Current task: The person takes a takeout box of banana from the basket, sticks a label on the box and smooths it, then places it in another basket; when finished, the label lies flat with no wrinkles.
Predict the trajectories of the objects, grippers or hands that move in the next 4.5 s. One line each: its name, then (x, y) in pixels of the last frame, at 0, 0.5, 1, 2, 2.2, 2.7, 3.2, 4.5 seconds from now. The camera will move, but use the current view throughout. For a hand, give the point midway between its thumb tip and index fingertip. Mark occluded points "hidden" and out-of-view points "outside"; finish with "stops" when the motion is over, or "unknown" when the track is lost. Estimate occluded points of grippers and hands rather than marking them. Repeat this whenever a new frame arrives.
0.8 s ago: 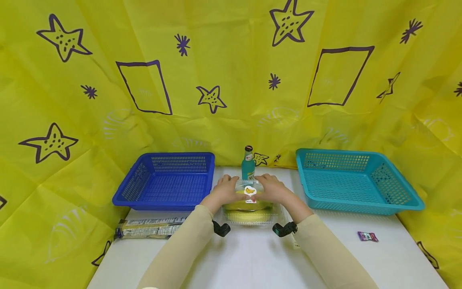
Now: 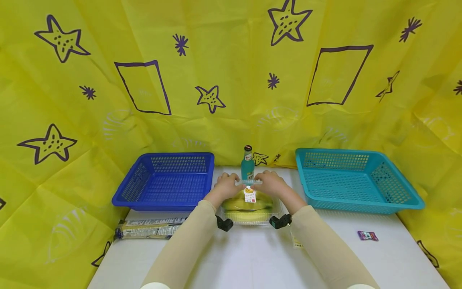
clear plastic box of bananas: (248, 204) (248, 204) (248, 204) (248, 204) (248, 204) (248, 203) (248, 204) (262, 196)
left hand: (245, 184) (245, 183) (238, 176) (225, 185) (224, 187) (224, 189) (224, 189) (236, 180)
right hand: (256, 184) (257, 184) (262, 178) (280, 185) (281, 187) (282, 190) (281, 191) (295, 183)

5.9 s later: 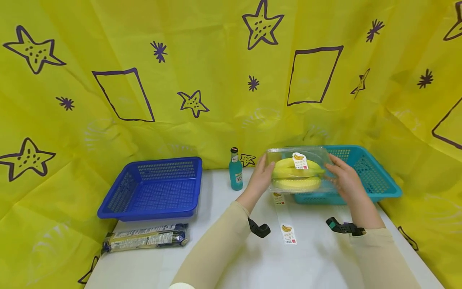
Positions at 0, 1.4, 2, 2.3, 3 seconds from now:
clear plastic box of bananas: (299, 170) (323, 170) (322, 174) stops
left hand: (273, 156) (307, 171) (305, 181) stops
right hand: (333, 158) (357, 160) (353, 162) (353, 163) (352, 166)

